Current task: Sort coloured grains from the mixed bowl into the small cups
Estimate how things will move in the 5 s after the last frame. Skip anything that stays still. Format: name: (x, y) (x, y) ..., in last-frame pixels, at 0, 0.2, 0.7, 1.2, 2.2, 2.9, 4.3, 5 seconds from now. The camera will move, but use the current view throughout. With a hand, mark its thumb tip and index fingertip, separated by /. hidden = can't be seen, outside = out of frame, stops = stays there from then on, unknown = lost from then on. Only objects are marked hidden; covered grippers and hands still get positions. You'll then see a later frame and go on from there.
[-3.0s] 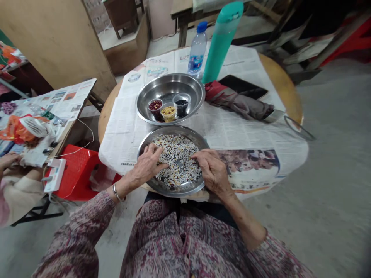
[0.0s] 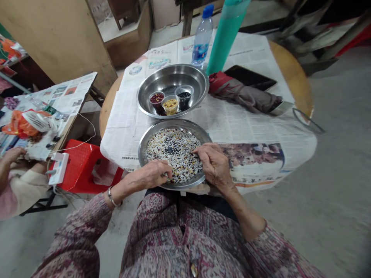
left hand: (165, 175)/(170, 180) (176, 164)/(186, 166) (169, 160)/(175, 162) (187, 158)/(193, 156) (158, 146)/(164, 147) (168, 148)/(172, 152) (184, 146)/(185, 142) (174, 164)/(176, 165)

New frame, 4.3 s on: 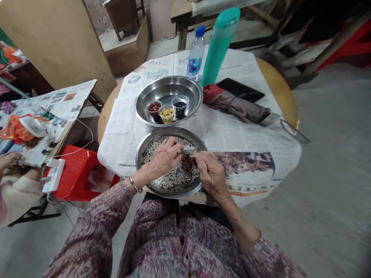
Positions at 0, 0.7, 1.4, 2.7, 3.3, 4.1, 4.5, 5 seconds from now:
left hand: (181, 154)/(182, 150) (172, 171)/(174, 173) (164, 112)/(165, 116) (163, 161)/(166, 153) (170, 160)/(175, 159) (161, 172)/(167, 175) (161, 177)/(161, 179) (131, 150)/(131, 147)
right hand: (198, 159)/(189, 160) (199, 161)/(193, 166) stops

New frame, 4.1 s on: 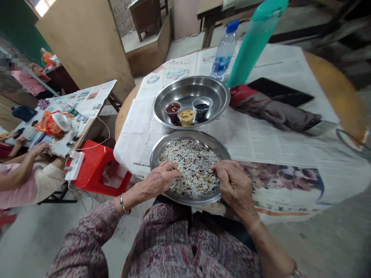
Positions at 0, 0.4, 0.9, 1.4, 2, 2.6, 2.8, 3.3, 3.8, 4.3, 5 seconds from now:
left hand: (175, 175)/(182, 179) (175, 179)/(175, 181) (145, 149)/(145, 146) (143, 152)/(145, 151) (148, 150)/(148, 151) (170, 163)/(170, 166) (179, 161)/(179, 165) (201, 103)/(200, 105) (200, 104)/(200, 109) (199, 125)/(197, 128) (181, 180)/(176, 180)

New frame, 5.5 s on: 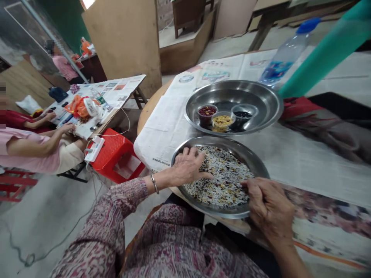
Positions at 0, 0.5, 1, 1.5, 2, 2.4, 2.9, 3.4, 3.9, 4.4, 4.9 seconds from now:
shallow steel bowl of mixed grains: (219, 176) (220, 177) (217, 174) (216, 173) (216, 173) (216, 173) (218, 175) (219, 177) (219, 177) (217, 176) (211, 172)
left hand: (211, 174)/(204, 156) (231, 199)/(236, 195) (205, 194)/(207, 173) (225, 169)/(222, 149) (227, 202)/(232, 206) (213, 166)/(219, 168) (178, 166)/(179, 168) (149, 149)/(149, 147) (150, 147)/(150, 149) (201, 182)/(199, 182) (180, 150)/(183, 145)
right hand: (250, 185)/(241, 187) (251, 184)/(242, 188) (253, 183)/(241, 186) (258, 184)/(245, 176) (258, 183)/(245, 176) (258, 184)/(244, 177) (253, 186)/(242, 180) (252, 187)/(242, 182) (252, 186)/(243, 182) (252, 185)/(242, 181) (236, 174)/(232, 168)

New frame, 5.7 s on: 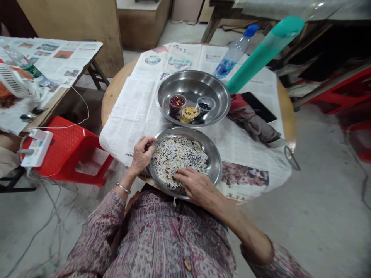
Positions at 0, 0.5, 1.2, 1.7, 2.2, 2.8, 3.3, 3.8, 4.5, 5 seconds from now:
right hand: (184, 182)/(173, 181) (165, 176)/(160, 175) (171, 164)/(168, 164) (175, 158)/(173, 156) (183, 179)/(178, 179) (176, 162)/(170, 162) (170, 169)/(165, 171) (178, 170)/(172, 168) (162, 166)/(155, 163) (181, 152)/(181, 145)

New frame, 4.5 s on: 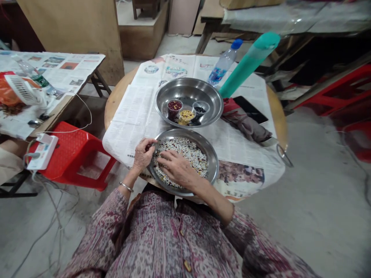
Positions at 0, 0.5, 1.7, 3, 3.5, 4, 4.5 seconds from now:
right hand: (162, 166)/(156, 163) (180, 153)/(180, 146) (173, 159)/(169, 159) (173, 163)/(168, 165) (179, 175)/(173, 177) (186, 160)/(182, 156) (189, 182)/(189, 187)

